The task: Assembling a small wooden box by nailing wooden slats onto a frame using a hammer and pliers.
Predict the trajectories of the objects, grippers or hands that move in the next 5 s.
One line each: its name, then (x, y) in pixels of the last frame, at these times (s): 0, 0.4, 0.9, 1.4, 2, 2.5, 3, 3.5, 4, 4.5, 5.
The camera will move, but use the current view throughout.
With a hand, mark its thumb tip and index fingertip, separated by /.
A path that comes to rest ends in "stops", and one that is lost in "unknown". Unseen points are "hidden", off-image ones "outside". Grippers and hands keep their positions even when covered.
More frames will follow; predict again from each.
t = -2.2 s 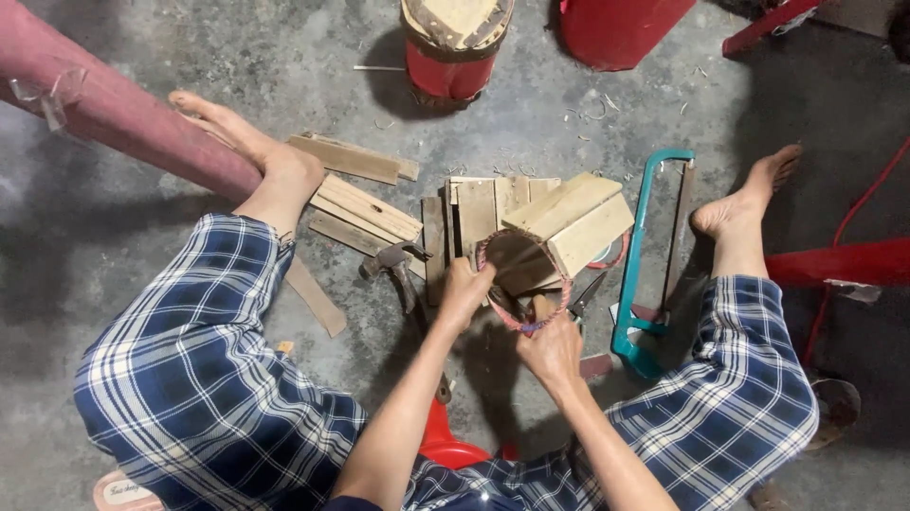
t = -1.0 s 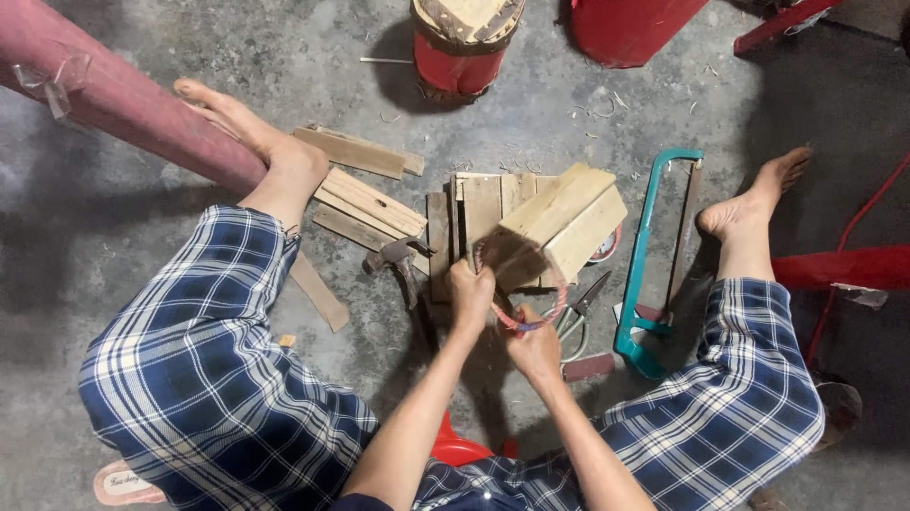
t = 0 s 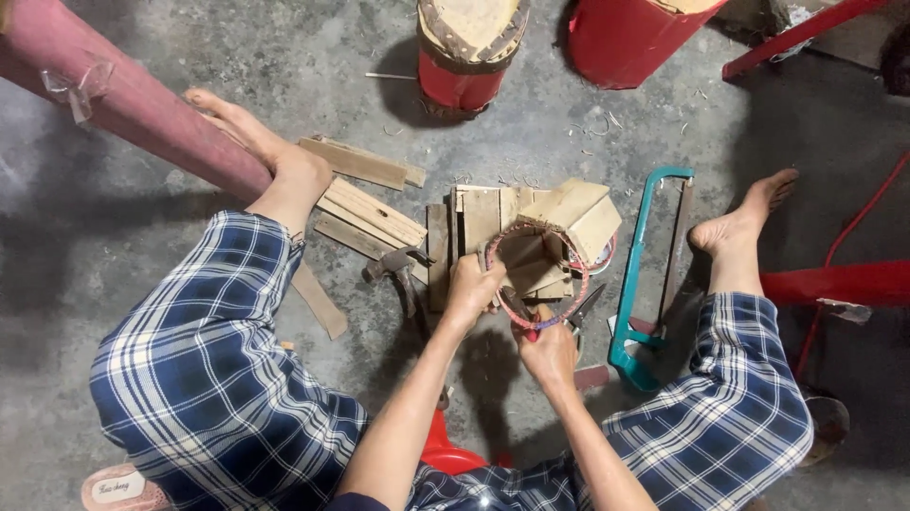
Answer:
wooden slat frame with pink rings: (555, 248) (544, 224) (522, 199) (538, 216) (555, 233) (560, 243) (553, 252) (577, 268) (552, 229) (499, 209) (498, 202)
red-handled pliers: (528, 328) (554, 306) (564, 334) (577, 340) (575, 346) (549, 341) (541, 347) (524, 377) (554, 336) (552, 327) (552, 339)
left hand: (499, 269)/(502, 281) (503, 275)/(505, 283) (497, 257)/(498, 269) (529, 285)/(533, 311) (541, 303)/(533, 311) (527, 299)/(526, 294) (505, 286)/(512, 288) (517, 297)/(523, 298) (518, 277)/(516, 277) (483, 282)/(469, 270) (484, 267)/(470, 256)
right hand: (528, 337)/(531, 331) (552, 304)/(559, 292) (555, 343)/(561, 331) (567, 352)/(585, 328) (569, 346)/(579, 340) (542, 345)/(547, 352) (535, 352)/(538, 358) (518, 354)/(513, 365) (545, 336)/(560, 338) (531, 331)/(535, 327) (535, 343)/(539, 336)

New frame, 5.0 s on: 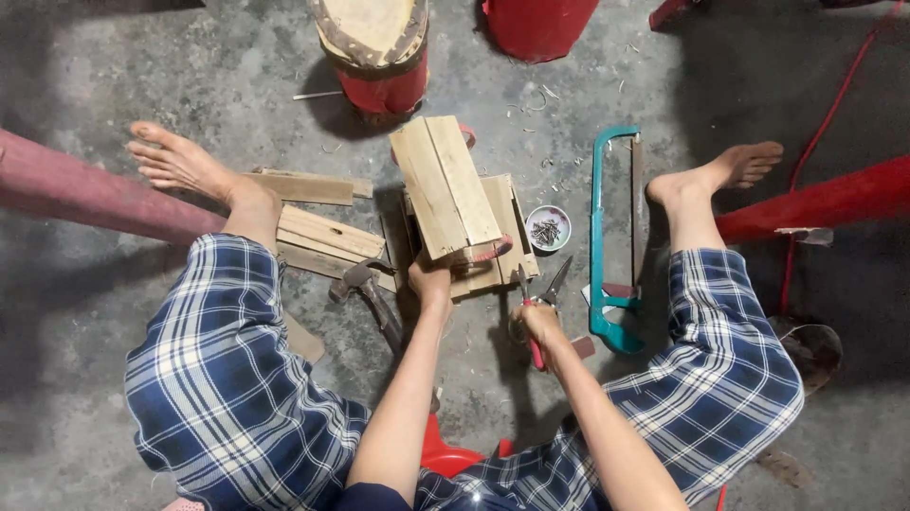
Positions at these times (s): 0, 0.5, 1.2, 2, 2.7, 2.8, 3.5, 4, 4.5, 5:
wooden slat frame with pink rings: (448, 194) (468, 194) (466, 198) (463, 197) (468, 198) (466, 197) (468, 197) (474, 202) stops
red-handled pliers: (529, 315) (518, 316) (515, 318) (495, 300) (488, 302) (488, 301) (492, 318) (490, 323) (492, 338) (481, 336)
left hand: (448, 260)/(433, 252) (441, 257)/(439, 243) (436, 257)/(435, 243) (439, 257)/(437, 248) (449, 259)/(446, 255) (447, 262)/(446, 258) (447, 262)/(429, 247) (461, 289)/(465, 275) (459, 290)/(464, 280) (444, 318)/(453, 299)
right hand: (512, 323)/(517, 315) (506, 325)/(504, 324) (507, 329)/(505, 332) (490, 309)/(493, 312) (490, 306)/(490, 312) (490, 306)/(490, 312) (476, 320)/(477, 314) (473, 326)/(473, 320) (472, 335)/(472, 332) (475, 334)/(477, 336)

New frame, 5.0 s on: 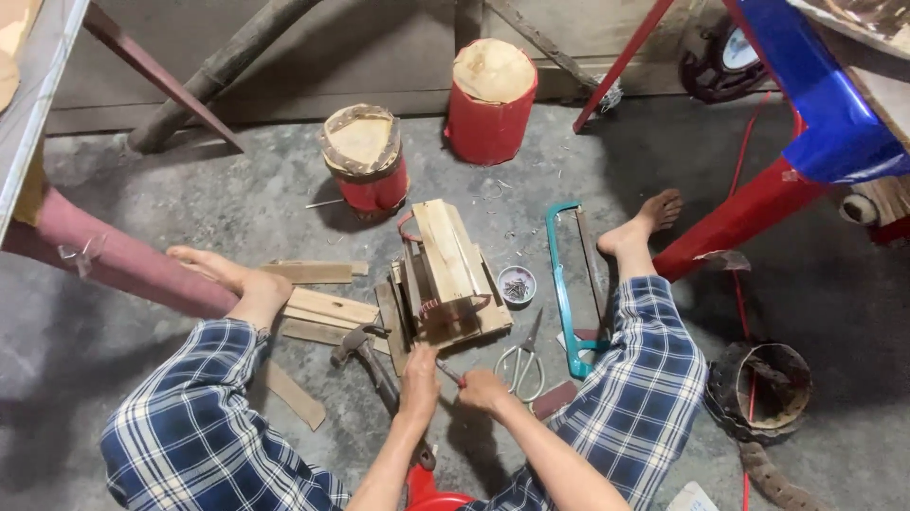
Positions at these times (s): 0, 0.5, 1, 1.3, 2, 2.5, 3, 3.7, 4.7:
wooden slat frame with pink rings: (445, 263) (445, 263) (445, 263) (445, 263) (404, 280) (411, 275) (417, 277) (426, 277) (430, 280)
red-handled pliers: (459, 380) (469, 421) (470, 438) stops
left hand: (429, 371)/(436, 353) (421, 360)/(421, 350) (440, 348)/(438, 344) (442, 349)/(439, 343) (437, 352)/(437, 353) (425, 365)/(417, 356) (414, 358)/(409, 351) (435, 359)/(432, 350) (438, 350)/(431, 345)
right hand: (463, 391)/(466, 394) (480, 422)/(485, 415) (475, 369)/(475, 366) (481, 344)/(489, 320) (457, 334)/(453, 321) (459, 327)/(455, 324) (468, 324)/(462, 321) (472, 329)/(467, 327) (468, 331)/(462, 322)

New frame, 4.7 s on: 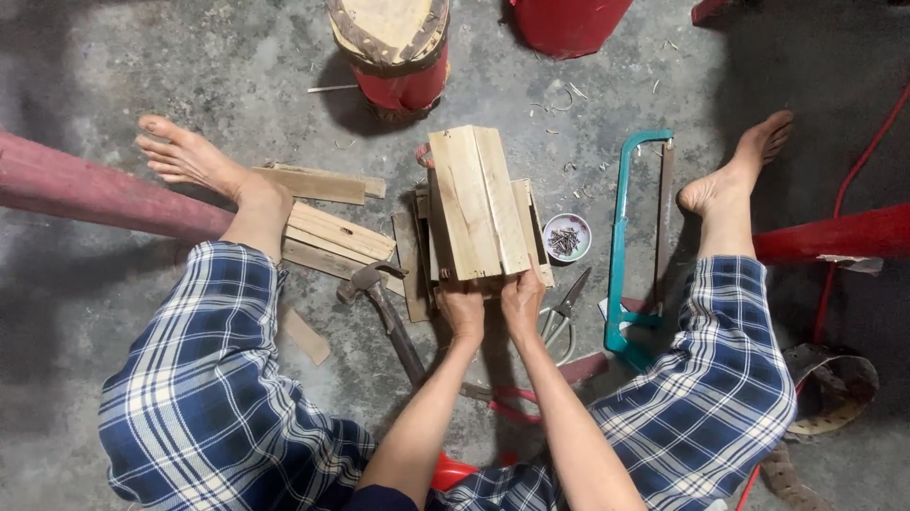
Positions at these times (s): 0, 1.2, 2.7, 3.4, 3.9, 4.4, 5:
red-handled pliers: (500, 400) (500, 400) (500, 400) (500, 400) (500, 393) (494, 376) (489, 291)
left hand: (470, 278)/(463, 272) (475, 283)/(464, 268) (475, 289)/(472, 279) (479, 291)/(472, 277) (480, 291)/(471, 278) (479, 290)/(481, 303) (485, 293)/(476, 284)
right hand: (511, 269)/(505, 256) (513, 277)/(505, 264) (514, 282)/(504, 265) (557, 305)/(564, 293) (516, 376)/(519, 359) (508, 394)/(511, 384) (503, 320)/(518, 289)

